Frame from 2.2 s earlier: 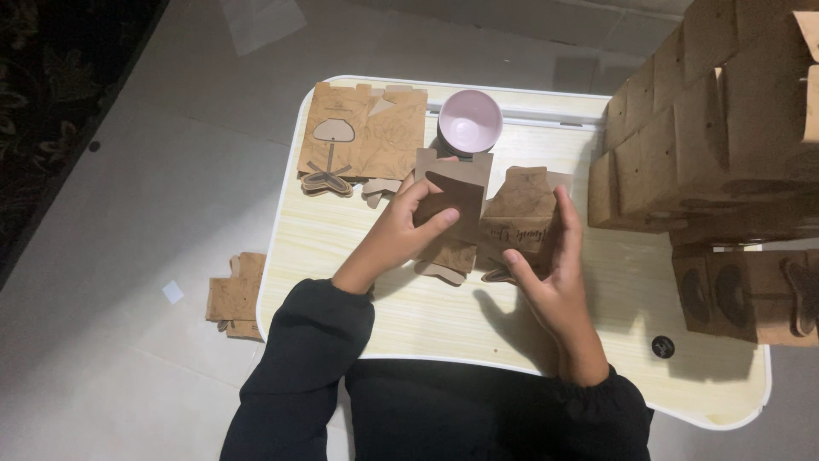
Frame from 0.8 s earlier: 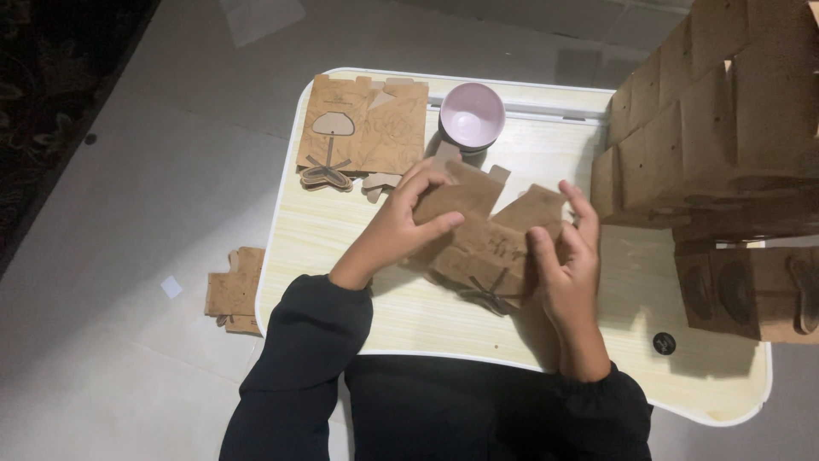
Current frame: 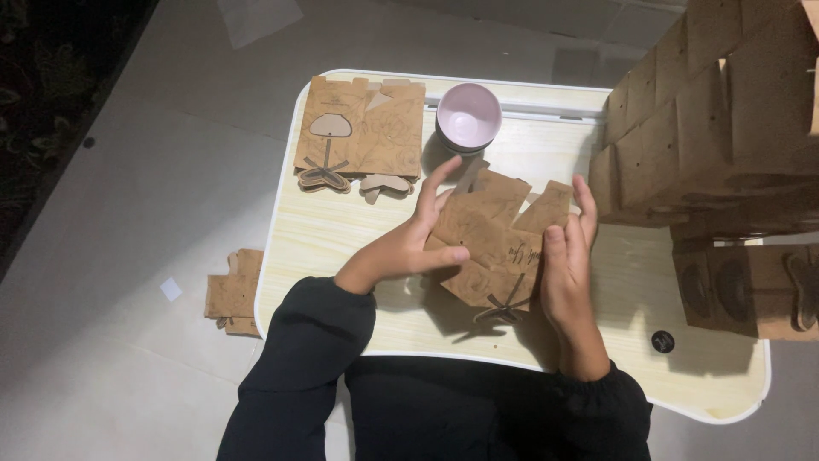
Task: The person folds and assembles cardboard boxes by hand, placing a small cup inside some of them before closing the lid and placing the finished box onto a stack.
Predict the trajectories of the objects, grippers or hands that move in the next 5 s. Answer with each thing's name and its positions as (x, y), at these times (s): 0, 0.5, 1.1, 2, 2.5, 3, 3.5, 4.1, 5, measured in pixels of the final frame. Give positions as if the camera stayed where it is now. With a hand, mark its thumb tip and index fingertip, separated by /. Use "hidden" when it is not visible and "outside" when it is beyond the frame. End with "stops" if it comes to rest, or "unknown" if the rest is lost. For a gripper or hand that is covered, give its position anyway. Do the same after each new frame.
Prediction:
brown cardboard gift box: (495, 241) (516, 253) (513, 214) (514, 195) (510, 209) (514, 209) (514, 214) (509, 218) (507, 216)
left hand: (473, 264)/(461, 162) (461, 259)/(489, 199) (477, 270)/(461, 151) (491, 253)/(475, 169) (493, 246)/(484, 199) (473, 227)/(482, 222) (476, 232)/(472, 233) (484, 224)/(456, 232) (491, 262)/(457, 153)
right hand: (556, 229)/(539, 204) (594, 236)/(585, 187) (580, 227)/(597, 187) (501, 260)/(524, 224) (527, 250)/(530, 222) (567, 239)/(552, 199) (569, 240)/(563, 205) (543, 233)/(555, 241) (544, 232)/(554, 249)

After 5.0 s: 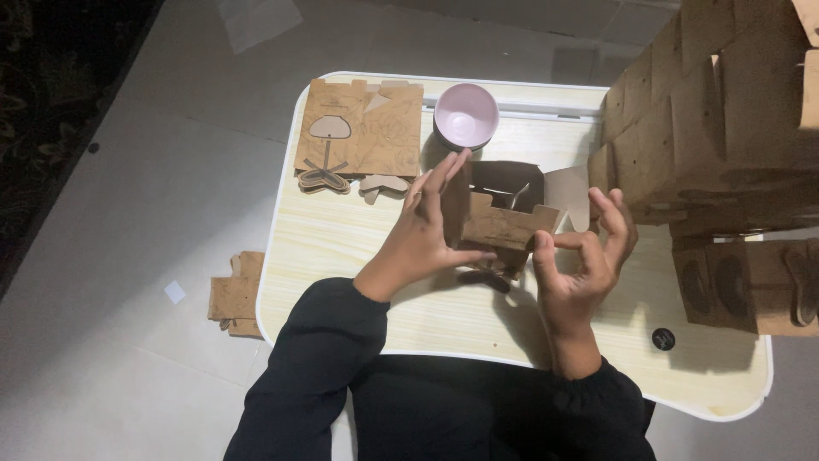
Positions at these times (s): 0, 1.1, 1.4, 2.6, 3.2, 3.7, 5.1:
brown cardboard gift box: (504, 215) (498, 202) (497, 217) (525, 202) (522, 208) (523, 208) (516, 208)
left hand: (489, 261)/(453, 153) (481, 257)/(429, 153) (472, 259)/(445, 156) (494, 265)/(503, 201) (500, 270)/(502, 205) (492, 264)/(500, 206) (503, 262)/(516, 240)
right hand: (541, 230)/(551, 247) (524, 255)/(547, 230) (511, 274)/(594, 204) (501, 259)/(622, 211) (551, 248)/(595, 240) (547, 249)/(591, 232) (550, 237)/(569, 231)

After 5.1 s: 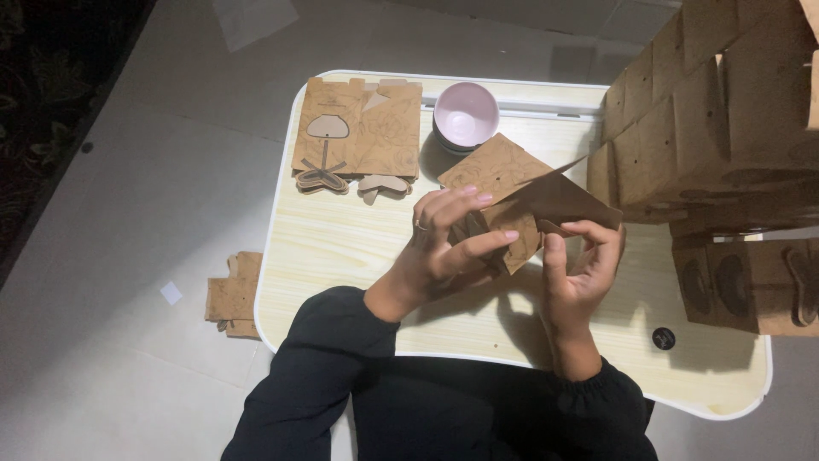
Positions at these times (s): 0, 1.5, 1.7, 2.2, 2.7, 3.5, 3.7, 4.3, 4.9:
brown cardboard gift box: (514, 205) (516, 208) (514, 202) (509, 188) (499, 191) (506, 199) (506, 202) (516, 225) (514, 229)
left hand: (501, 259)/(515, 238) (487, 273)/(482, 193) (473, 240)/(472, 188) (501, 260)/(482, 194) (483, 275)/(475, 196) (503, 271)/(482, 204) (502, 265)/(482, 207) (498, 286)/(504, 229) (498, 287)/(506, 229)
right hand: (549, 234)/(567, 228) (583, 228)/(624, 213) (586, 242)/(628, 205) (554, 247)/(571, 230) (537, 246)/(574, 208) (509, 247)/(557, 197) (526, 245)/(561, 200) (551, 249)/(565, 212) (553, 254)/(549, 231)

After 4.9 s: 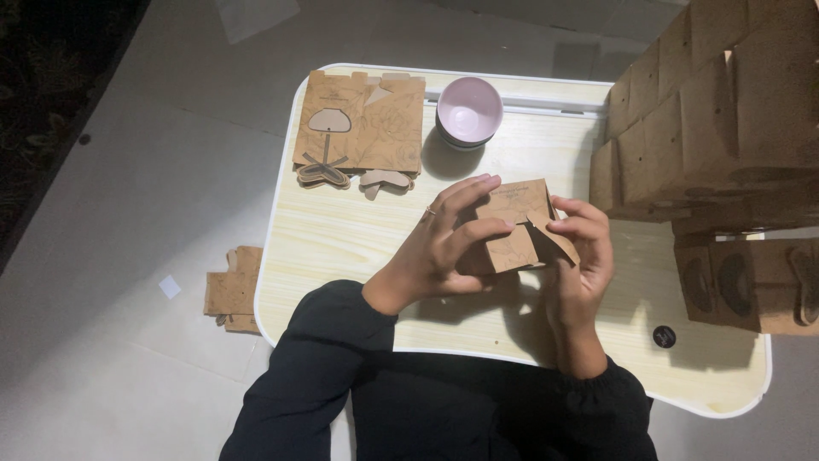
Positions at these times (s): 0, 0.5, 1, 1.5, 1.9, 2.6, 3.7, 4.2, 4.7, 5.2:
brown cardboard gift box: (520, 227) (521, 228) (520, 230) (520, 231) (517, 230) (511, 221) (507, 213) (505, 208) (508, 213) (502, 206)
left hand: (502, 284)/(512, 226) (501, 286)/(510, 228) (501, 286)/(512, 229) (501, 286)/(510, 230) (502, 286)/(511, 229) (498, 278)/(502, 221) (501, 269)/(501, 220) (503, 271)/(492, 215) (507, 273)/(501, 222) (504, 268)/(492, 216)
right hand: (559, 252)/(555, 229) (558, 241)/(558, 241) (557, 250)/(564, 245) (557, 254)/(566, 247) (543, 246)/(550, 242) (537, 260)/(540, 221) (547, 241)/(546, 216) (543, 243)/(536, 223) (549, 253)/(544, 209) (549, 244)/(541, 213)

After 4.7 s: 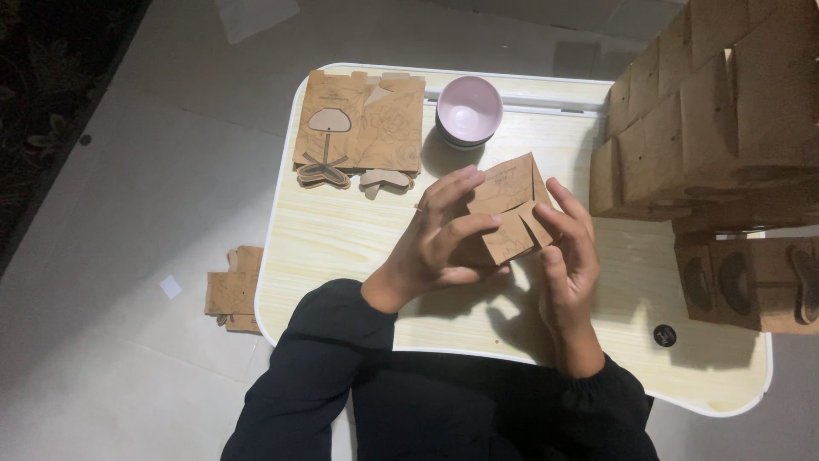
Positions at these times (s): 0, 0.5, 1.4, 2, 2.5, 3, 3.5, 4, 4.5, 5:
brown cardboard gift box: (509, 211) (503, 205) (498, 191) (512, 201) (513, 204) (514, 205) (516, 211) (524, 211) (531, 202) (542, 176)
left hand: (508, 271)/(502, 221) (505, 267)/(493, 214) (493, 256)/(472, 192) (507, 269)/(505, 225) (507, 269)/(506, 225) (508, 266)/(509, 230) (506, 275)/(508, 235) (507, 280)/(499, 213) (493, 255)/(478, 170) (498, 245)/(471, 164)
right hand: (551, 252)/(545, 207) (550, 242)/(542, 211) (537, 243)/(548, 220) (504, 260)/(552, 219) (506, 261)/(535, 222) (510, 256)/(533, 215) (536, 249)/(561, 195) (532, 239)/(578, 197) (554, 234)/(590, 195) (549, 229)/(589, 197)

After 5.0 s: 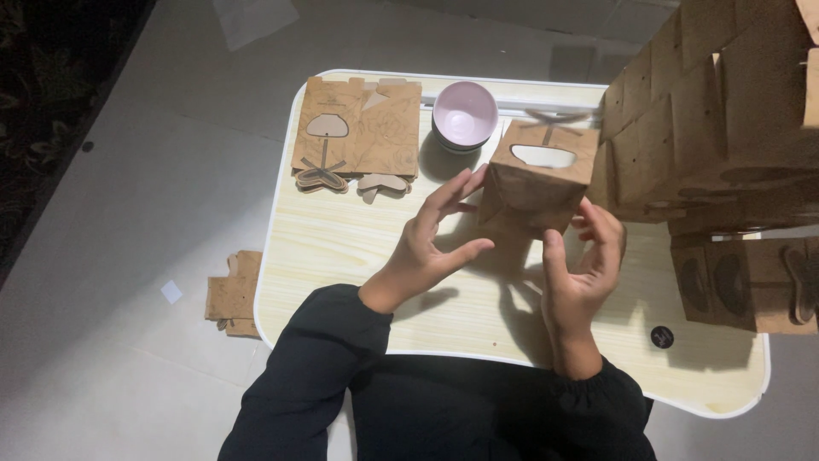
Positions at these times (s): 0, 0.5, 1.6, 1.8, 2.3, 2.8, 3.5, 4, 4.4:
brown cardboard gift box: (540, 179) (538, 188) (514, 217) (509, 215) (507, 214) (500, 212) (496, 220) (500, 214) (517, 224)
left hand: (498, 248)/(470, 168) (483, 230)/(468, 173) (448, 210)/(471, 204) (439, 203)/(459, 196) (456, 201)/(456, 200) (453, 198)/(459, 205) (470, 232)/(463, 202) (474, 249)/(470, 223) (483, 263)/(473, 241)
right hand: (549, 232)/(587, 199) (583, 236)/(581, 218) (572, 233)/(569, 226) (574, 238)/(577, 230) (558, 246)/(562, 221) (544, 233)/(546, 218) (509, 240)/(536, 203) (509, 236)/(537, 201) (533, 230)/(551, 201)

